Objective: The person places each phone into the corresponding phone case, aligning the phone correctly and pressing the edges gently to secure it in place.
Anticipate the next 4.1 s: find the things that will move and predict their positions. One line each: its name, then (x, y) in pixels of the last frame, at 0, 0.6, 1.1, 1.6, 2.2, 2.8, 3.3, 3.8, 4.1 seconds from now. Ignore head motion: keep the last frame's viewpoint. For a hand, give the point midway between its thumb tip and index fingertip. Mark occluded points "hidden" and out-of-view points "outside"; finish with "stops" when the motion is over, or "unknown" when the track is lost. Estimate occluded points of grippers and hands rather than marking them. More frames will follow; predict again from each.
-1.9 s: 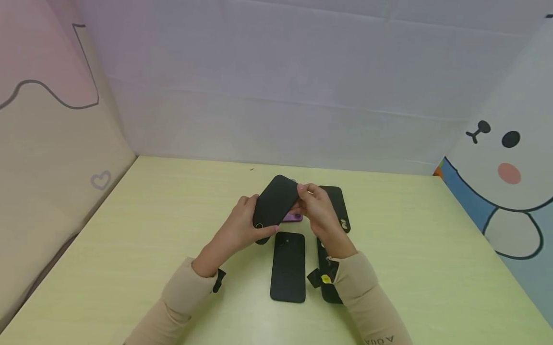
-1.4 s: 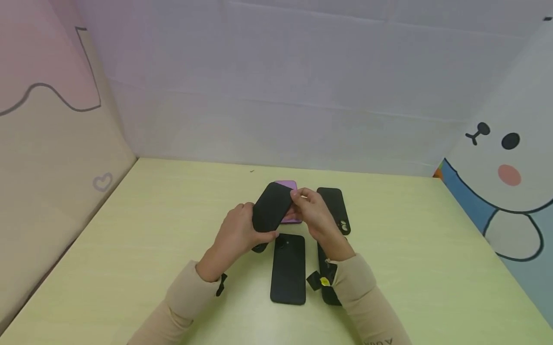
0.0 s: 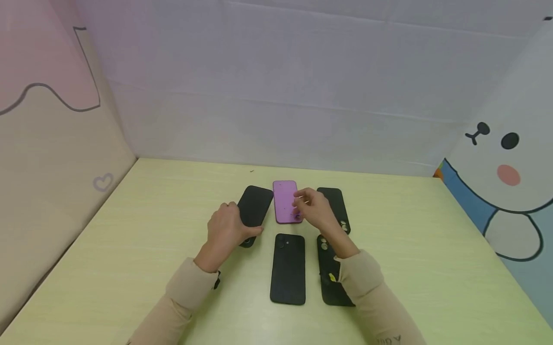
black phone in a black case: (252, 215) (247, 221) (246, 226) (245, 228) stops
left hand: (249, 225) (245, 230) (245, 234) (245, 235) (243, 236) (243, 238) (245, 238) (242, 230) (244, 227)
right hand: (294, 197) (294, 195) (291, 199) (288, 203) (279, 211) (281, 209) (288, 203) (290, 204) (293, 201)

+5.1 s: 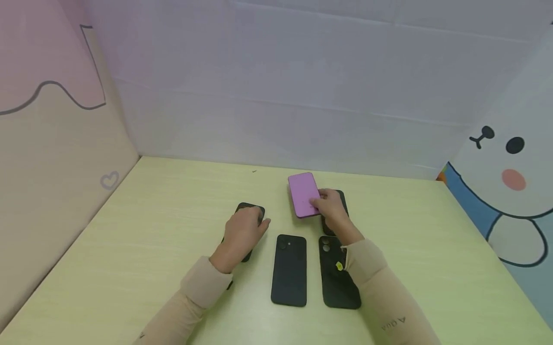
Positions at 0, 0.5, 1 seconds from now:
pink phone: (304, 195) (324, 192) (337, 191)
left hand: (264, 224) (285, 228) (307, 238)
right hand: (314, 195) (333, 194) (347, 195)

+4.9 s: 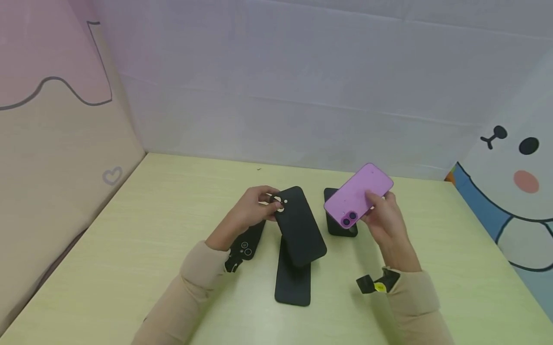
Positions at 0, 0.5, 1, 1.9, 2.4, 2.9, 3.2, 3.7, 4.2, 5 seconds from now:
pink phone: (359, 196) (351, 197) (346, 195) (344, 192) (343, 192) (340, 190) (337, 191) (336, 191) (340, 193) (346, 194)
black phone case: (299, 225) (296, 216) (291, 206) (284, 187) (285, 186) (290, 187) (292, 188) (296, 190) (299, 191) (307, 194)
left hand: (280, 201) (273, 195) (264, 191) (257, 185) (257, 186) (261, 189) (264, 191) (271, 193) (276, 196) (283, 200)
right hand: (373, 186) (368, 187) (358, 188) (355, 190) (362, 183) (366, 182) (365, 183) (362, 184) (357, 185) (347, 187)

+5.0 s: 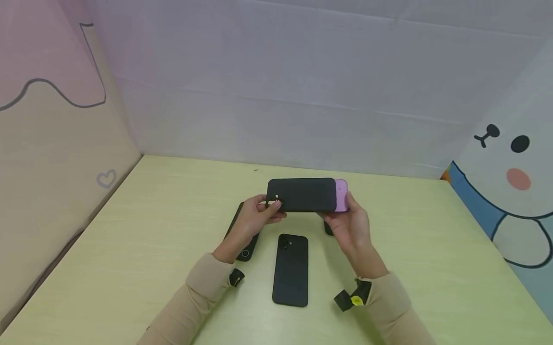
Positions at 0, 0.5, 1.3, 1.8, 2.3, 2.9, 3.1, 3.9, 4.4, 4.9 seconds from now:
pink phone: (340, 195) (341, 196) (306, 199) (302, 200) (302, 200) (302, 201) (302, 201) (293, 201) stops
black phone case: (302, 195) (304, 197) (303, 198) (301, 200) (302, 200) (302, 201) (302, 201) (293, 201) stops
left hand: (279, 201) (281, 204) (282, 210) (281, 215) (279, 211) (278, 213) (278, 207) (267, 200) stops
right hand: (342, 187) (339, 188) (320, 194) (320, 194) (325, 190) (327, 192) (327, 192) (316, 198) stops

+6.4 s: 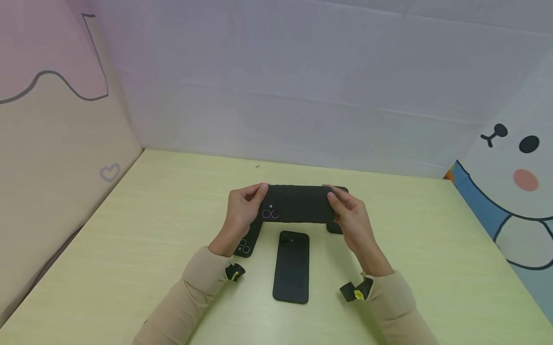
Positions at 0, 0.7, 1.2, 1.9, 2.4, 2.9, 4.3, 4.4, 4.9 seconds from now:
pink phone: (298, 204) (298, 207) (300, 209) (303, 211) (304, 211) (304, 210) (299, 200) (299, 198) (297, 192)
black phone case: (298, 204) (298, 207) (300, 209) (303, 211) (304, 211) (304, 210) (299, 200) (299, 198) (297, 192)
left hand: (267, 185) (268, 190) (270, 192) (273, 191) (274, 192) (274, 190) (268, 180) (269, 178) (279, 184)
right hand: (326, 190) (326, 192) (329, 192) (332, 195) (331, 193) (334, 197) (324, 205) stops

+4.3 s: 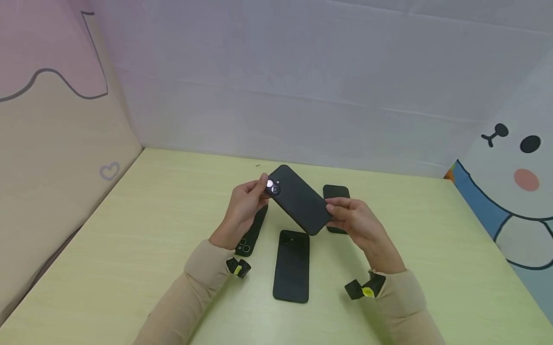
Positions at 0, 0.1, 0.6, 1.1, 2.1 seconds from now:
left hand: (268, 179) (269, 178) (279, 183) stops

